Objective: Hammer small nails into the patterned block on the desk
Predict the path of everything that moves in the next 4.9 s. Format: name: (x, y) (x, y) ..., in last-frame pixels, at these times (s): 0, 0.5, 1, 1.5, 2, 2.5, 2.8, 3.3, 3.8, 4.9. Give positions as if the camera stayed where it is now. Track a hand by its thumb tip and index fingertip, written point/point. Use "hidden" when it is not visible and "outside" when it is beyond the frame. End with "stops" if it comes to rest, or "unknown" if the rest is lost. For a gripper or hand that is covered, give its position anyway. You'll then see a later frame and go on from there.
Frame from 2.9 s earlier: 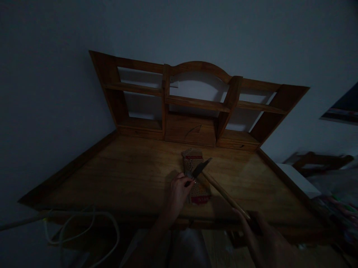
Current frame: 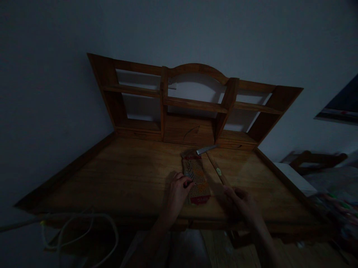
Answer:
wooden-handled hammer: (216, 169) (210, 174) (220, 171) (227, 186) (220, 188) (221, 188) (224, 185) (243, 180) (253, 181) (248, 171)
patterned block with red ends: (196, 179) (196, 179) (196, 179) (196, 179) (196, 179) (196, 179) (196, 179) (196, 177) (205, 182) hidden
left hand: (193, 183)/(192, 183) (194, 182)/(191, 183) (193, 180)/(193, 180) (194, 180)/(193, 182) (193, 180)/(194, 182) (193, 181)/(193, 183) (193, 181)/(193, 183) (195, 183)/(185, 168) (207, 195)/(194, 168) unknown
right hand: (226, 187)/(225, 195) (222, 188)/(223, 195) (228, 188)/(229, 197) (245, 209)/(255, 209) (242, 209)/(251, 205) (241, 208)/(250, 205) (243, 206)/(251, 205) (250, 200)/(250, 206) (261, 205)/(255, 206) (250, 175)/(250, 185)

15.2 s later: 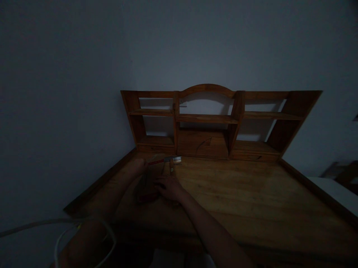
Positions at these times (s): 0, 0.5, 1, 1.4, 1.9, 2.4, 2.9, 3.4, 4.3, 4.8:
small metal nail: (163, 167) (170, 167) (176, 163) (178, 168) (178, 170) (178, 170) (181, 167) (179, 170) (180, 169) (180, 167)
left hand: (152, 161)/(150, 164) (171, 157)/(171, 159) (176, 159)/(175, 162) (177, 163)/(176, 165) (176, 164)/(176, 165) (181, 168)/(180, 160) (178, 168)/(181, 162) (177, 169)/(180, 163) (178, 169)/(181, 164) (178, 167)/(179, 166)

